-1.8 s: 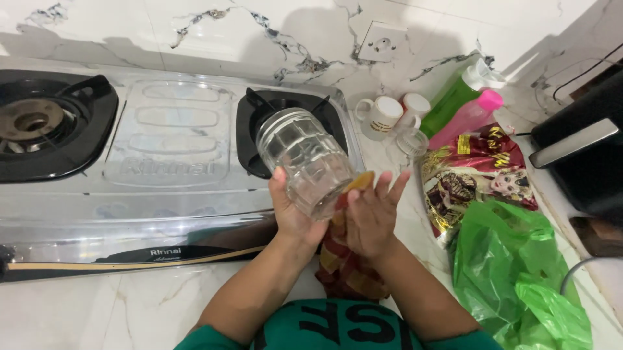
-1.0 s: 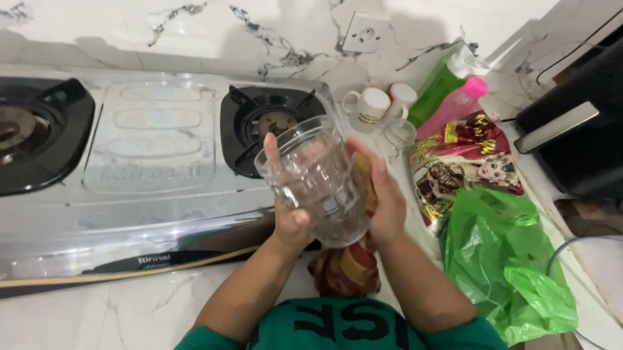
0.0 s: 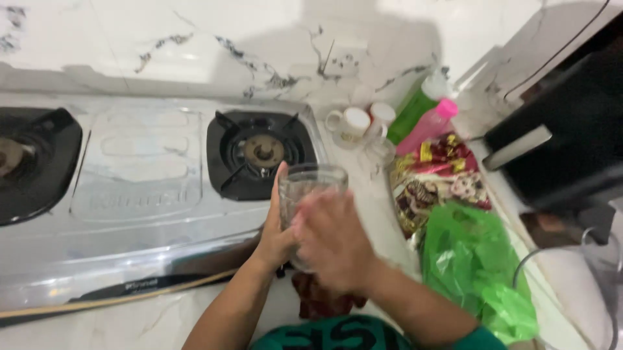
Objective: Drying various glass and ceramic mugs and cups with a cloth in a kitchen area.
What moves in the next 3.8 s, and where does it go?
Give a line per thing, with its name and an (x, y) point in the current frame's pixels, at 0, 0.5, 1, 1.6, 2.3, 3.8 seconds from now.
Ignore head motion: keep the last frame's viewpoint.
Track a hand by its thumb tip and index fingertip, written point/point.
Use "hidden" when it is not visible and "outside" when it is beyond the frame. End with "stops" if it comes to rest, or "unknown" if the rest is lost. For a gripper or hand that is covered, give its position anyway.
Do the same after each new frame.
large faceted glass mug: (310, 199) (343, 217) (347, 207) (350, 221) (312, 220) (335, 279)
red and yellow checked cloth: (326, 295) (353, 275) (364, 292) (366, 288) (345, 263) (332, 319)
left hand: (306, 232)/(287, 164) (317, 243)/(288, 182) (302, 217)/(309, 192) (344, 238)/(346, 222) (273, 238)/(275, 234) (326, 264)/(305, 262)
right hand: (306, 249)/(300, 220) (373, 214)/(380, 208) (352, 248)/(353, 214) (400, 183)/(390, 155) (386, 232)/(389, 211) (349, 339)/(318, 305)

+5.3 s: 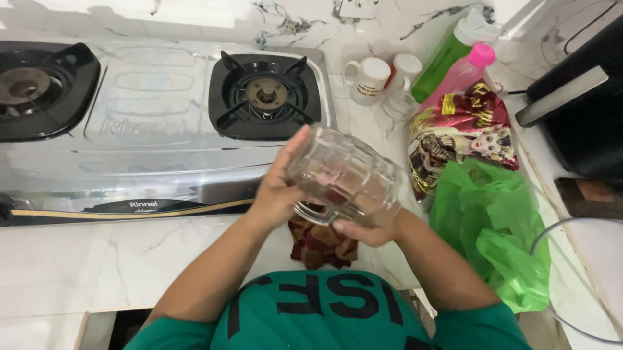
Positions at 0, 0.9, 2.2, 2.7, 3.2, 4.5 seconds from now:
large faceted glass mug: (343, 178) (336, 198) (317, 184) (311, 183) (320, 176) (313, 212)
red and yellow checked cloth: (324, 241) (322, 244) (322, 251) (324, 247) (321, 236) (336, 246)
left hand: (310, 192)/(307, 129) (310, 196)/(311, 150) (243, 176)/(277, 136) (271, 178)/(279, 136) (296, 200)/(279, 125) (302, 223)/(286, 212)
right hand: (337, 214)/(333, 179) (320, 227)/(310, 199) (305, 203)/(287, 185) (323, 208)/(312, 194) (335, 221)/(326, 183) (347, 220)/(355, 201)

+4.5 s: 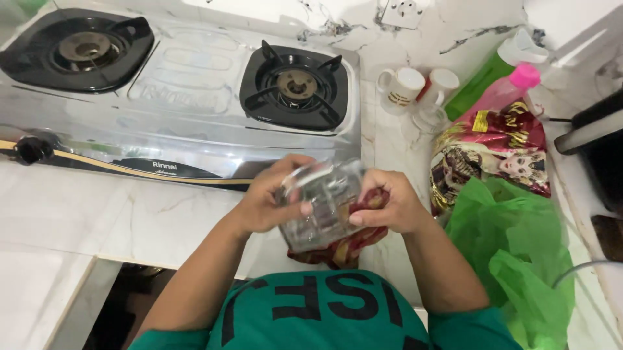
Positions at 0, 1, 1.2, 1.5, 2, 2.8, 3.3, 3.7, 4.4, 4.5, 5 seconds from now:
large faceted glass mug: (323, 204) (345, 166) (344, 160) (341, 149) (341, 170) (234, 227) (162, 243) (138, 218) (135, 205) (135, 206) (125, 208)
red and yellow checked cloth: (341, 245) (331, 239) (325, 242) (325, 238) (329, 238) (351, 217) stops
left hand: (309, 210)/(296, 198) (343, 199)/(349, 176) (339, 196)/(345, 171) (320, 175)/(333, 159) (284, 164)/(297, 191) (185, 213)/(210, 240) (145, 254)/(157, 219) (141, 239)/(122, 202) (134, 223)/(117, 197) (136, 224)/(119, 200) (182, 231)/(165, 198)
right hand: (356, 219)/(367, 201) (369, 153)/(374, 131) (337, 187)/(334, 166) (328, 191)/(321, 177) (389, 160)/(404, 124) (264, 236)/(256, 231) (185, 265)/(185, 206) (157, 249)/(164, 199) (154, 237)/(163, 184) (152, 239)/(161, 184) (302, 186)/(319, 164)

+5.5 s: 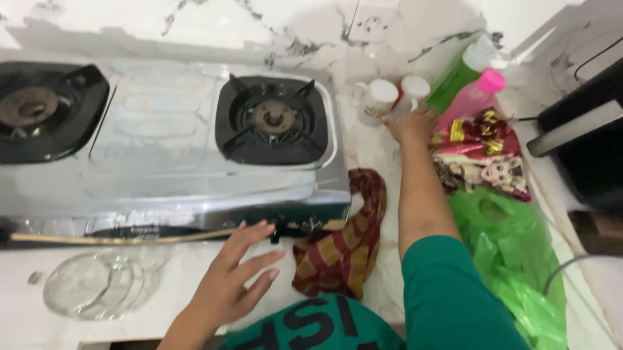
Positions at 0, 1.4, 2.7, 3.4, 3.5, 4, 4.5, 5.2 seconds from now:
red and yellow checked cloth: (343, 241) (343, 241) (336, 306) (335, 284) (336, 274) (324, 277) (331, 281) (325, 273)
small clear glass cup: (403, 119) (371, 217) (318, 217) (306, 213) (307, 208) (292, 191) (292, 208) (293, 209)
left hand: (276, 271)/(281, 253) (342, 272)/(323, 189) (320, 268)/(292, 187) (314, 255)/(281, 190) (308, 250)/(275, 184) (297, 235)/(258, 176) (298, 251)/(269, 188) (286, 259)/(265, 187)
right hand: (385, 116)/(430, 101) (386, 227)/(393, 186) (344, 213)/(351, 199) (332, 202)/(327, 178) (338, 202)/(331, 166) (314, 216)/(320, 182) (320, 204)/(316, 163) (315, 207)/(314, 161)

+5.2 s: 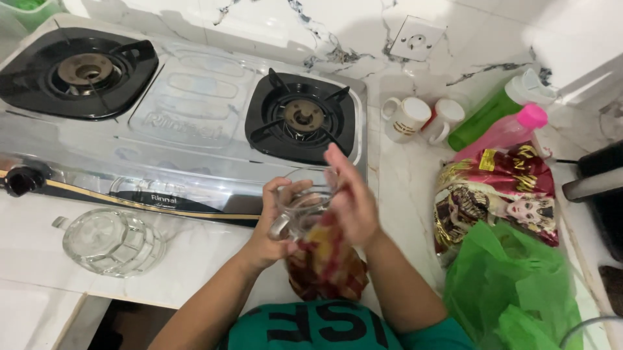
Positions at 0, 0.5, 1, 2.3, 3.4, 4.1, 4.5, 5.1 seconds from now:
red and yellow checked cloth: (327, 261) (330, 264) (328, 278) (332, 265) (334, 257) (335, 262) (337, 249) (327, 265)
small clear glass cup: (308, 202) (309, 208) (305, 222) (314, 208) (319, 208) (322, 212) (314, 202) (324, 209)
left hand: (294, 243)/(286, 176) (274, 229)/(290, 161) (262, 223)/(296, 162) (291, 211)/(303, 160) (325, 240)/(314, 169) (321, 246)/(302, 180) (311, 228)/(298, 162) (285, 184)/(317, 178)
right hand: (329, 202)/(335, 160) (337, 212)/(346, 158) (304, 262)/(332, 195) (352, 212)/(363, 153) (357, 203)/(357, 183) (376, 184)/(386, 143) (394, 162)/(372, 163) (362, 252)/(375, 198)

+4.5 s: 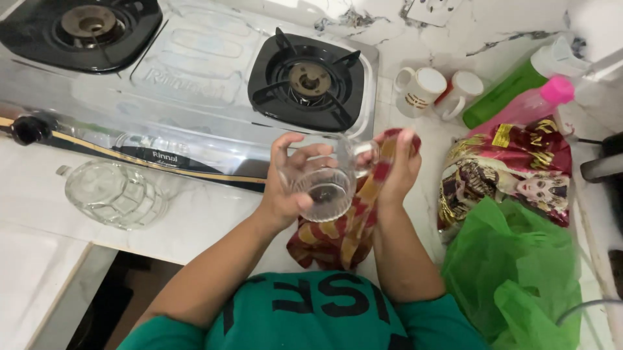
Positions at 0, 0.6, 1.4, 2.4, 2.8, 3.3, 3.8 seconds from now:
red and yellow checked cloth: (341, 228) (330, 243) (334, 237) (333, 243) (330, 246) (329, 248) (324, 253)
small clear glass cup: (319, 178) (329, 186) (320, 178) (334, 204) (344, 190) (341, 202) (340, 203)
left hand: (314, 203)/(304, 137) (290, 158)/(324, 155) (317, 199)/(312, 144) (331, 234)/(329, 172) (305, 220)/(334, 144) (337, 232)/(336, 175) (333, 233)/(329, 163)
right hand: (406, 141)/(383, 142) (366, 231)/(382, 177) (371, 177)/(358, 162) (383, 228)/(326, 204) (347, 226)/(360, 201) (337, 237)/(325, 205) (327, 251)/(320, 229)

